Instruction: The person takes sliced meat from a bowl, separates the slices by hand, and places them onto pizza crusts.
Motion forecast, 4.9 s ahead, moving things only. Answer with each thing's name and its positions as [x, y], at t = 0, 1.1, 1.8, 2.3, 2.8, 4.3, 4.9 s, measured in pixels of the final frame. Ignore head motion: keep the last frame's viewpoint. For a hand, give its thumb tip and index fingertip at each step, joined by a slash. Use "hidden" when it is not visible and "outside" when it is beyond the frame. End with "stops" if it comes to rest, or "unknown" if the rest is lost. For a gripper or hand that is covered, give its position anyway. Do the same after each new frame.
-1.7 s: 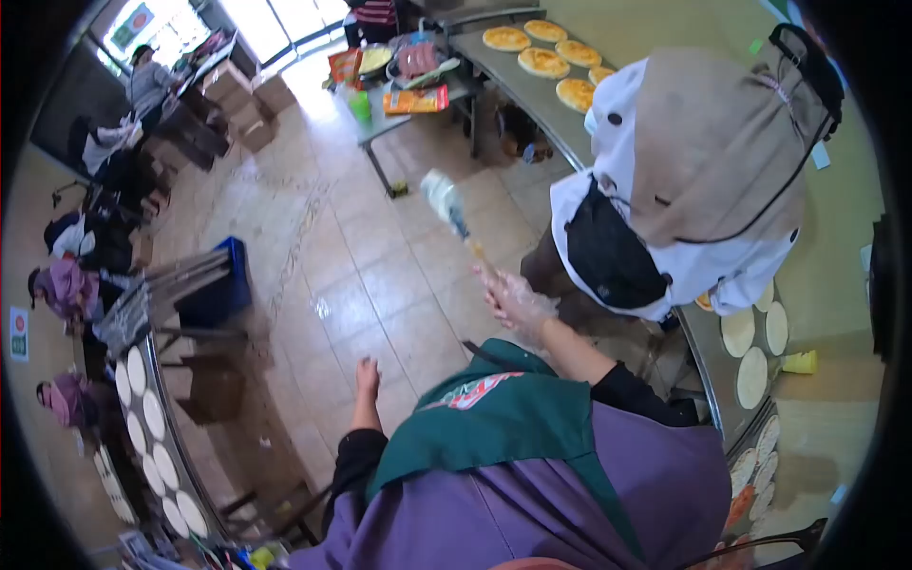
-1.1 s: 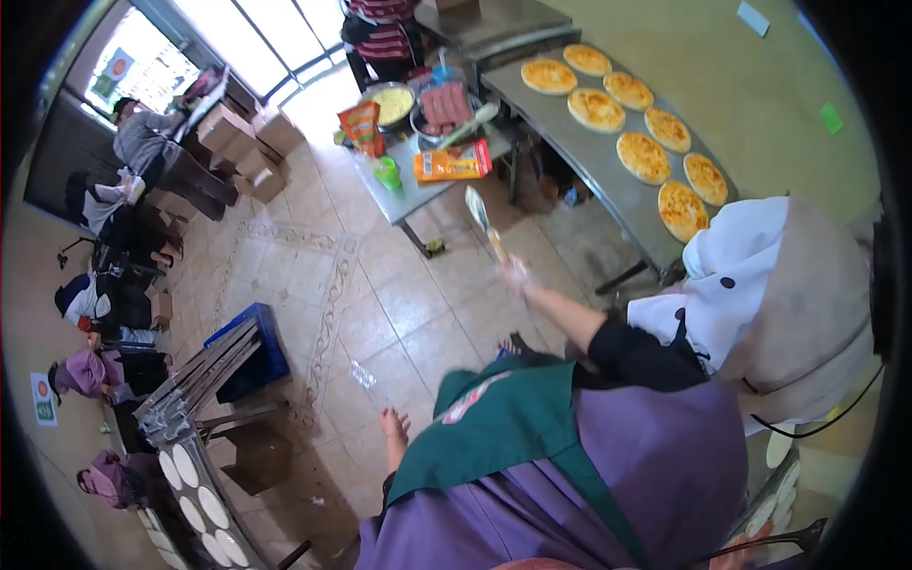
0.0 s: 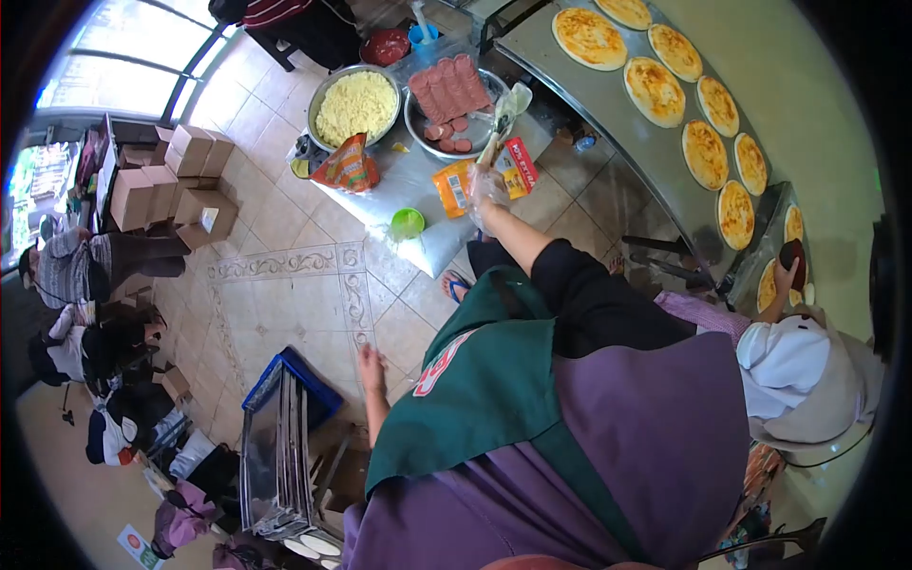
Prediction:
wooden-handled spatula: [496, 138] [497, 92] stops
stack of meat slices: hidden hidden hidden hidden hidden [448, 130] [438, 97]
left hand: [375, 348]/[370, 343] [409, 328]/[414, 330] [415, 134]/[417, 127] [433, 128]/[447, 116] [461, 129]/[469, 123] [438, 132]/[446, 130] [432, 99]/[432, 96]
right hand: [470, 168]/[467, 182] [453, 216]/[460, 217] [612, 301]/[609, 304] [635, 274]/[633, 279] [619, 283]/[619, 284] [600, 283]/[600, 283] [597, 193]/[595, 195]

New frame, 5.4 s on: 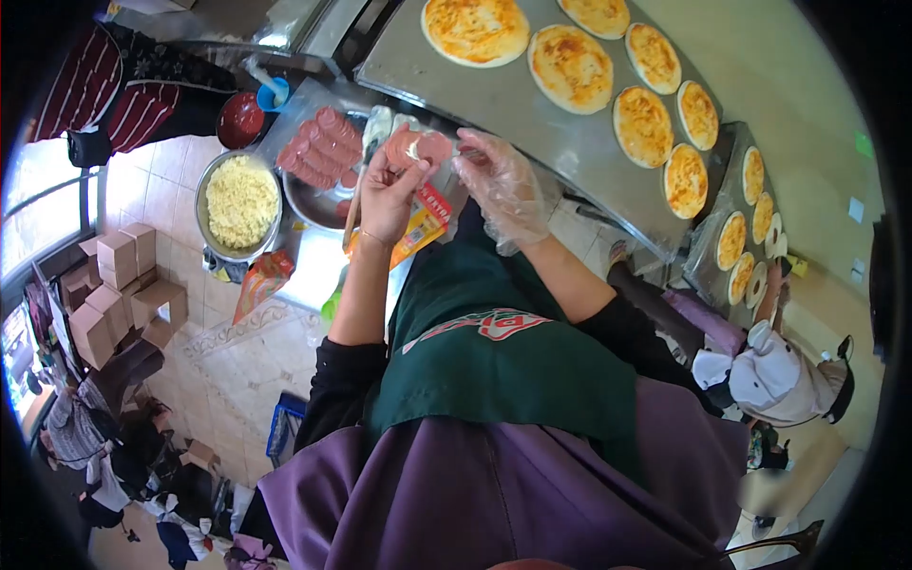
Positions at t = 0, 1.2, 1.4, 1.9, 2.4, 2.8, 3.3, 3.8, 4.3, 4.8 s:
stack of meat slices: [416, 148] [582, 34] outside outside outside outside outside outside outside outside
round meat slice: hidden [611, 49] [591, 1] outside stops
left hand: [425, 163]/[408, 127] [571, 24]/[577, 25] outside outside outside outside outside outside outside outside
right hand: [460, 163]/[463, 134] [631, 48]/[632, 41] outside outside outside outside outside outside outside outside

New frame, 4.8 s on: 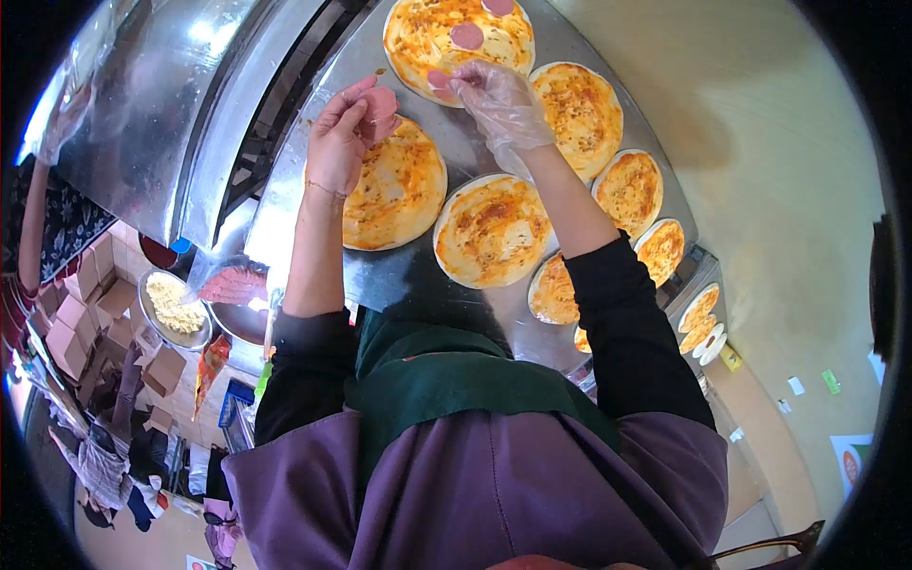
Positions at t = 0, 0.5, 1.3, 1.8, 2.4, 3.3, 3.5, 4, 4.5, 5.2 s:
stack of meat slices: [376, 110] [382, 115] [377, 106] [382, 99] [401, 108] [432, 113] [417, 103] [399, 97] [420, 97] [429, 104]
round meat slice: hidden hidden hidden hidden [445, 112] [513, 69] stops
round meat slice: hidden hidden hidden hidden hidden [442, 98] [425, 87] outside stops
left hand: [361, 99]/[375, 81] [359, 103]/[374, 94] [362, 98]/[371, 78] [370, 96]/[374, 86] [397, 101]/[405, 89] [421, 97]/[430, 89] [400, 86]/[410, 73] [394, 92]/[395, 79] [412, 89]/[415, 77] [421, 99]/[426, 82]
right hand: [454, 84]/[456, 84] [450, 97]/[450, 94] [426, 20]/[423, 19] [406, 48]/[405, 43] [466, 116]/[467, 110] [455, 101]/[455, 88] [447, 85]/[445, 77] outside [434, 81]/[433, 68] [533, 33]/[539, 34]

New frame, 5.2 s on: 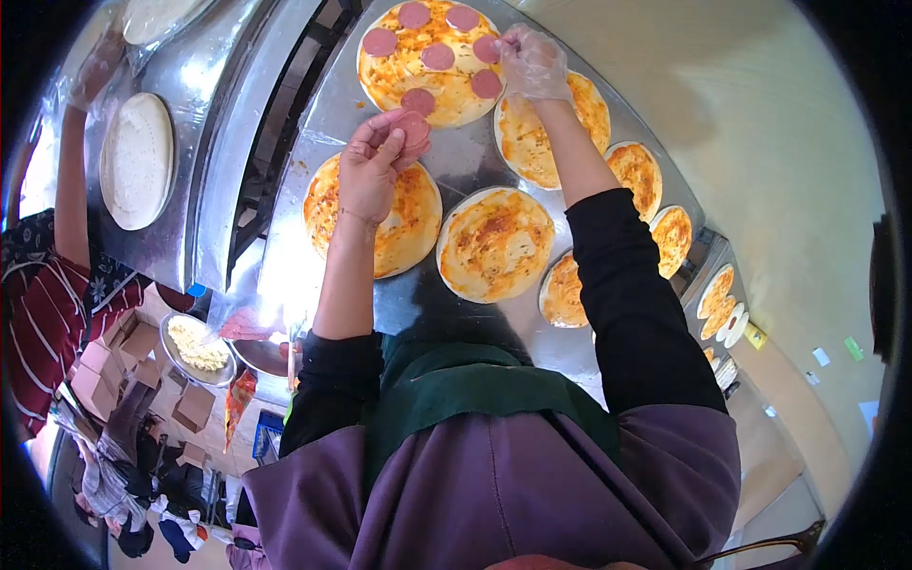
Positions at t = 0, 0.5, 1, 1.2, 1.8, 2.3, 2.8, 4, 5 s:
stack of meat slices: [408, 133] [397, 134] [352, 135] [354, 138] [375, 142] [388, 145] [381, 142] [375, 159] [322, 254]
round meat slice: hidden hidden hidden hidden [394, 132] [401, 143] [456, 110] stops
left hand: [399, 129]/[402, 111] [376, 121]/[390, 114] [346, 134]/[342, 118] [349, 138]/[344, 124] [378, 141]/[375, 129] [378, 142]/[384, 131] [375, 143]/[374, 125] [369, 163]/[368, 150] [311, 252]/[308, 246]
right hand: [502, 43]/[508, 42] [406, 117]/[403, 103] [387, 75]/[390, 71] [393, 62]/[399, 54] [409, 141]/[401, 128] [425, 152]/[424, 146] [470, 103]/[472, 97] [466, 141]/[454, 119] [367, 232]/[363, 215]

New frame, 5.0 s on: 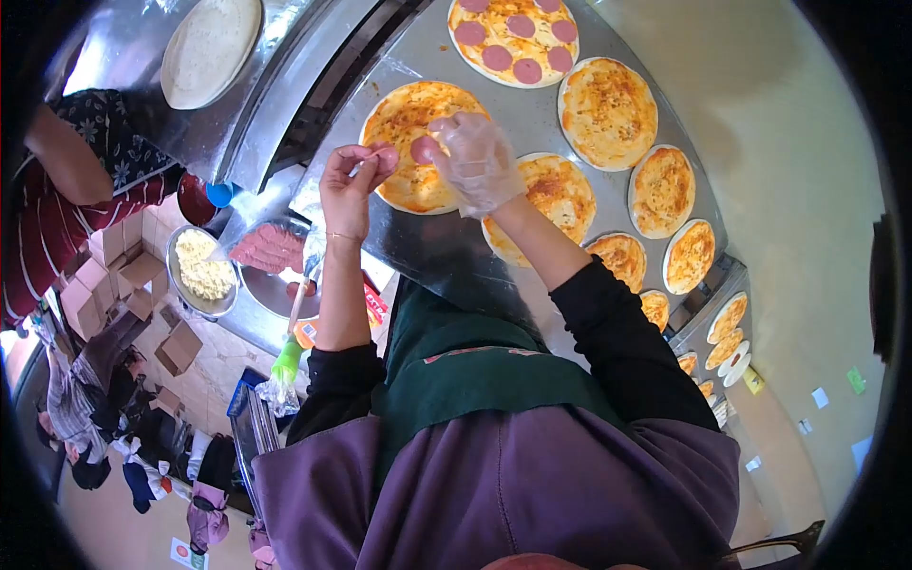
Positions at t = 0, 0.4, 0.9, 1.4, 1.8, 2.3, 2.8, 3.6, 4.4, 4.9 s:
stack of meat slices: [380, 161] [407, 176] hidden hidden hidden hidden hidden hidden hidden hidden
left hand: [370, 156]/[368, 150] [390, 166]/[400, 158] [378, 190]/[378, 180] [396, 192]/[395, 177] [389, 241]/[391, 214] [319, 320]/[316, 314] [293, 298]/[289, 284] [294, 298]/[293, 283] [304, 295]/[313, 284] [301, 294]/[301, 280]
right hand: [434, 146]/[435, 130] [431, 170]/[428, 160] [466, 103]/[473, 93] [494, 160]/[503, 148] [480, 208]/[481, 197] [443, 307]/[432, 299] [413, 347]/[402, 342] [388, 338]/[382, 332] [401, 341]/[395, 334] [404, 341]/[397, 334]

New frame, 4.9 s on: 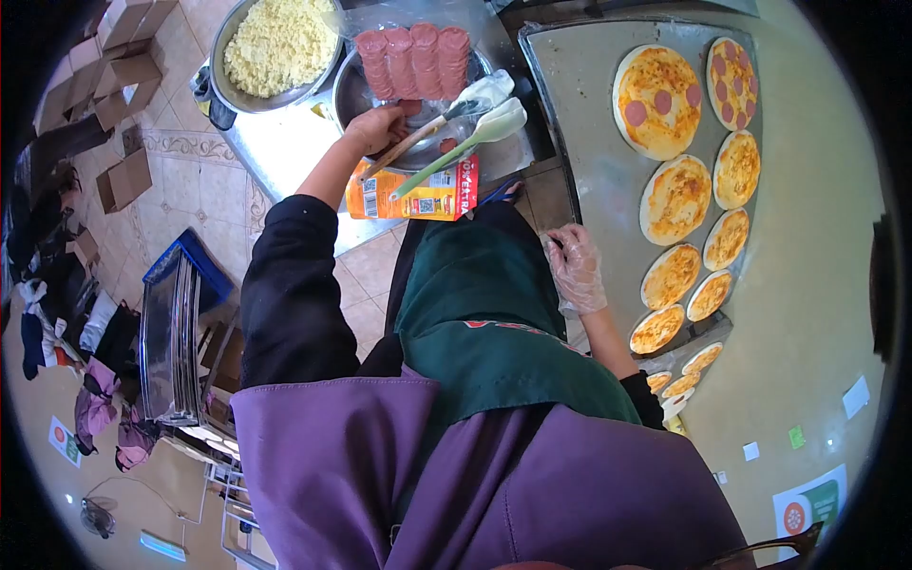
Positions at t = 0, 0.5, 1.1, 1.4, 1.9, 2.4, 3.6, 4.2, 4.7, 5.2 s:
stack of meat slices: [398, 125] [406, 112] [415, 109] [385, 100] [593, 157] [675, 211] [635, 136] [646, 137] [654, 142] [672, 152]
left hand: [398, 138]/[406, 123] [416, 114]/[401, 108] [425, 115]/[406, 117] [394, 101]/[380, 93] [593, 162]/[589, 140] [664, 186]/[674, 191] [639, 139]/[636, 111] [648, 138]/[647, 114] [656, 147]/[656, 127] [657, 152]/[654, 135]
right hand: [554, 245]/[553, 233] [553, 249]/[552, 240] [553, 251]/[552, 242] [547, 229]/[547, 216] [622, 177]/[639, 153] [695, 224]/[703, 221] [685, 86]/[683, 65] [708, 126]/[705, 102] [680, 140]/[681, 118] [701, 171]/[706, 158]

